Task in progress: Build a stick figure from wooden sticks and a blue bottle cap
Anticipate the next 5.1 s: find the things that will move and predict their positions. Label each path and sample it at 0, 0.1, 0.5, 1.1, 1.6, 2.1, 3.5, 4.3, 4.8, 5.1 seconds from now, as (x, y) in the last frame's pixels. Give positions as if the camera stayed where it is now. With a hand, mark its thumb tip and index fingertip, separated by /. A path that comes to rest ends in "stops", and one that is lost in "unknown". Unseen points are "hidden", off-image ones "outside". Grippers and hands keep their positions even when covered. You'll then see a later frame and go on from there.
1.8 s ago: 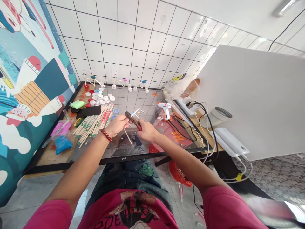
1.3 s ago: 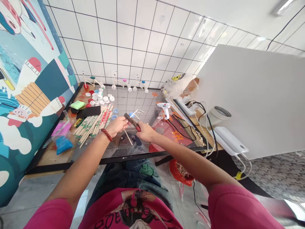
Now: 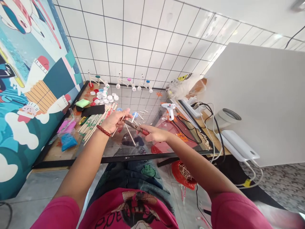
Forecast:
red-handled pliers: (137, 128) (139, 129) (133, 126) (130, 125) (137, 122) (140, 121) (136, 117) (138, 118) (136, 118) (135, 118)
thin wooden stick: (119, 125) (117, 126) (117, 121) (118, 130) (117, 122) (124, 105) (127, 114) stops
left hand: (130, 110)/(130, 118) (134, 117)/(130, 121) (130, 113)/(128, 116) (128, 108)/(128, 115) (116, 102)/(115, 104) (123, 106)/(121, 106) (134, 112)/(130, 120) (134, 113)/(132, 120) (132, 114)/(131, 120) (131, 115)/(130, 120)
right hand: (147, 140)/(139, 134) (145, 140)/(138, 132) (144, 133)/(137, 133) (142, 136)/(133, 134) (141, 133)/(144, 128) (143, 131)/(142, 124) (141, 131)/(139, 129) (143, 129)/(141, 128) (141, 129)/(140, 129) (140, 130)/(139, 130)

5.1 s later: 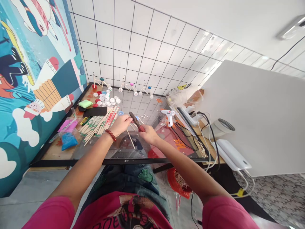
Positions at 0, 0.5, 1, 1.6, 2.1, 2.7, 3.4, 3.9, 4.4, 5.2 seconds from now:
red-handled pliers: (137, 122) (141, 119) (151, 112) (148, 108) (146, 109) (147, 110) (148, 112) (150, 113) (149, 113) (161, 112)
thin wooden stick: (130, 120) (124, 129) (124, 134) (127, 134) (128, 130) (128, 130) (129, 129) (129, 130) (129, 131) (139, 119)
left hand: (133, 119)/(133, 123) (136, 117)/(136, 120) (137, 118)/(135, 122) (132, 120)/(135, 118) (135, 121)/(137, 120) (139, 122)/(138, 123) (139, 121)/(137, 123) (139, 122)/(138, 125) (140, 122)/(138, 125) (138, 119)/(137, 118)
right hand: (141, 133)/(140, 133) (142, 130)/(142, 128) (141, 119)/(145, 117) (138, 118)/(143, 115) (136, 118)/(141, 115) (137, 120)/(141, 116) (138, 119)/(142, 117) (138, 119)/(143, 117) (138, 120)/(143, 118) (147, 115)/(154, 113)

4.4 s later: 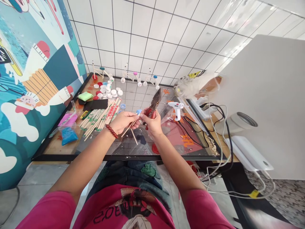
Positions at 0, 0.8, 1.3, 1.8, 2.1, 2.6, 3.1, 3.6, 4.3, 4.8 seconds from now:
red-handled pliers: (153, 106) (167, 104) (140, 131) (156, 113) (152, 115) (146, 112) (145, 114) (152, 110) (147, 115) (141, 121)
thin wooden stick: (130, 126) (141, 113) (137, 107) (135, 106) (134, 106) (128, 99) (128, 98) (154, 124) (130, 118) (128, 107)
left hand: (143, 116)/(140, 120) (140, 113)/(139, 112) (140, 112)/(141, 114) (140, 112)/(141, 112) (141, 114)/(142, 114) (133, 110)/(131, 111) (133, 111)/(132, 112) (155, 137)/(150, 138) (130, 130)/(128, 132) (133, 118)/(126, 121)
right hand: (140, 114)/(145, 111) (151, 108)/(158, 106) (138, 126)/(140, 121) (139, 122)/(149, 112) (138, 124)/(147, 114) (140, 119)/(141, 121) (142, 124)/(138, 122) (155, 114)/(148, 123) (158, 121)/(154, 133) (147, 128)/(147, 134)

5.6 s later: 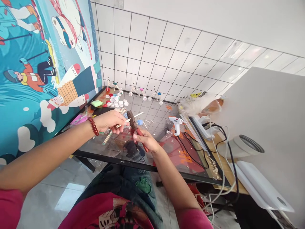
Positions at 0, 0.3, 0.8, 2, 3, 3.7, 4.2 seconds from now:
red-handled pliers: (135, 128) (134, 127) (133, 128) (133, 128) (142, 125) (153, 121) (147, 122)
thin wooden stick: (132, 118) (130, 119) (130, 119) (129, 120) (126, 125) (136, 110) (134, 114)
left hand: (129, 127)/(124, 129) (128, 127)/(122, 128) (124, 125)/(124, 128) (131, 130)/(126, 129) (119, 135)/(117, 135) (142, 120)/(140, 120) (140, 122)/(138, 122)
right hand: (133, 136)/(135, 141) (132, 138)/(127, 136) (130, 141)/(125, 133) (130, 140)/(125, 133) (140, 141)/(139, 143) (139, 126)/(141, 125) (136, 127)/(138, 127)

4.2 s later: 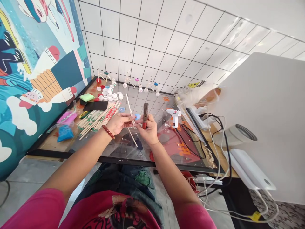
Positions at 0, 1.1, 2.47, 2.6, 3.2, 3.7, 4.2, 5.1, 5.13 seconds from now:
red-handled pliers: (145, 117) (144, 116) (145, 115) (144, 115) (135, 124) (132, 123) stops
thin wooden stick: (130, 109) (125, 110) (124, 116) (124, 112) (126, 108) (130, 113) (130, 117) (132, 115) (132, 115)
left hand: (137, 118)/(135, 117) (132, 116)/(130, 116) (131, 128)/(127, 127) (128, 125)/(123, 127) (125, 124)/(118, 126) (126, 129)/(119, 127) (124, 131)/(117, 128) (120, 126)/(117, 127) (120, 126)/(117, 127)
right hand: (133, 123)/(135, 123) (145, 115)/(138, 118) (143, 132)/(144, 128) (141, 133)/(140, 129) (136, 139)/(128, 131) (135, 140)/(126, 133) (133, 142)/(127, 137) (133, 135)/(130, 131) (133, 135)/(130, 131)

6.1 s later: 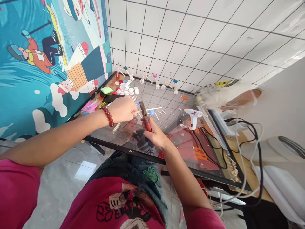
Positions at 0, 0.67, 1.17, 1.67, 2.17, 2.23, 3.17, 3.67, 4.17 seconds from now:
red-handled pliers: (145, 118) (136, 118) (135, 123) (148, 117) (172, 124) (173, 124) (176, 122) stops
thin wooden stick: (149, 109) (142, 109) (139, 112) (143, 118) stops
left hand: (135, 114)/(129, 118) (133, 113)/(132, 118) (132, 115)/(131, 120) (135, 107)/(133, 112) (136, 102)/(137, 104) (135, 103)/(136, 104) (140, 106)/(141, 104) (139, 107)/(141, 105) (141, 107)/(140, 107)
right hand: (145, 133)/(141, 122) (140, 131)/(140, 126) (138, 133)/(138, 128) (148, 129)/(149, 123) (168, 131)/(173, 130) (169, 131)/(173, 130) (220, 121)/(216, 121) (217, 120)/(219, 120) (153, 133)/(151, 135)

